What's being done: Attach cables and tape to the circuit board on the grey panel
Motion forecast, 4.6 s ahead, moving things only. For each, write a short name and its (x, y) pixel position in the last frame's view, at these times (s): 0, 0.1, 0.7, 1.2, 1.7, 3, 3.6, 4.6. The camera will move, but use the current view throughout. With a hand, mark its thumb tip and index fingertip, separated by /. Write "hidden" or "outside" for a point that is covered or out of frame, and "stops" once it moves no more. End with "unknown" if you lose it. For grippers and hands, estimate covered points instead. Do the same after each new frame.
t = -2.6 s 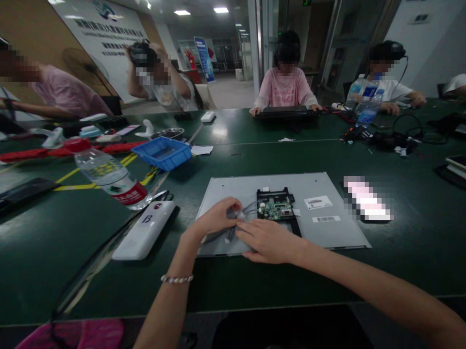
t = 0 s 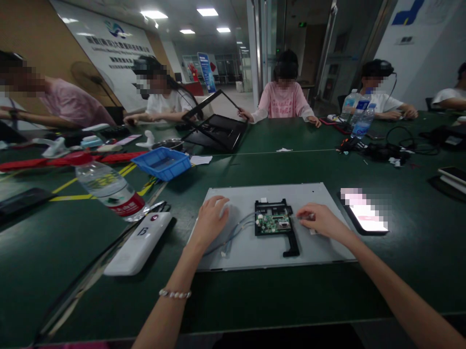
left hand: (227, 210)/(231, 201) (228, 210)/(231, 202) (231, 207)/(235, 200) (265, 200)/(263, 195) (259, 190)/(261, 190) (269, 235)/(269, 199) (261, 237)/(263, 196) (261, 238)/(263, 195)
right hand: (303, 222)/(297, 217) (307, 220)/(301, 215) (313, 216)/(307, 212) (305, 226)/(301, 225) (317, 213)/(314, 213) (318, 216)/(313, 215) (314, 208)/(308, 205) (265, 197)/(264, 198)

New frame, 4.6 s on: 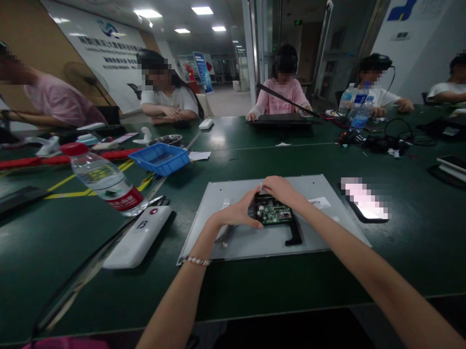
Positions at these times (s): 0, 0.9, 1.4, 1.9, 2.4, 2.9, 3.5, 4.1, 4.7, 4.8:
small white tape piece: (289, 200) (289, 200) (289, 200) (289, 200) (289, 200) (289, 200) (298, 210) stops
right hand: (265, 188)/(264, 190) (266, 195)/(262, 197) (266, 197)/(260, 196) (297, 191)/(291, 187) (318, 209)/(310, 204) (320, 207)/(317, 207) (301, 207)/(299, 207) (298, 215)/(295, 212) (300, 210)/(296, 209) (300, 210)/(296, 210)

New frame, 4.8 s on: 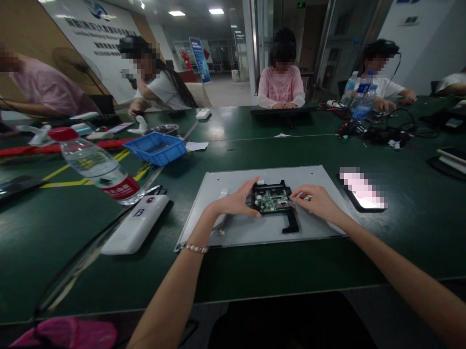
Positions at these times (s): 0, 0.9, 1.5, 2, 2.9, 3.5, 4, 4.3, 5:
long white tape strip: (223, 195) (223, 195) (223, 195) (216, 205) (234, 211) (232, 214) (237, 216) (236, 216) (239, 220)
right hand: (296, 200)/(292, 199) (299, 197)/(295, 197) (300, 196)/(295, 196) (300, 197)/(295, 197) (299, 198)/(294, 198) (301, 196)/(295, 196) (302, 197)/(295, 197) (302, 197)/(296, 196) (270, 208)/(256, 194)

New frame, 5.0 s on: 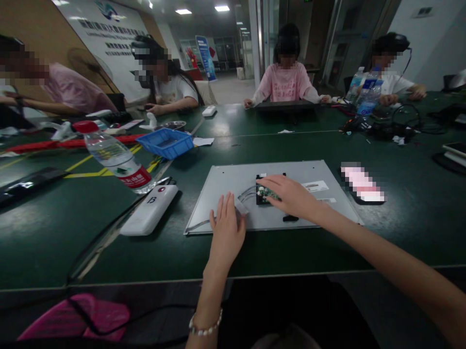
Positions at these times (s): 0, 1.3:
long white tape strip: (241, 207) (238, 198)
left hand: (242, 215)/(236, 195) (237, 217)/(245, 202)
right hand: (270, 197)/(257, 183) (242, 235)/(242, 221)

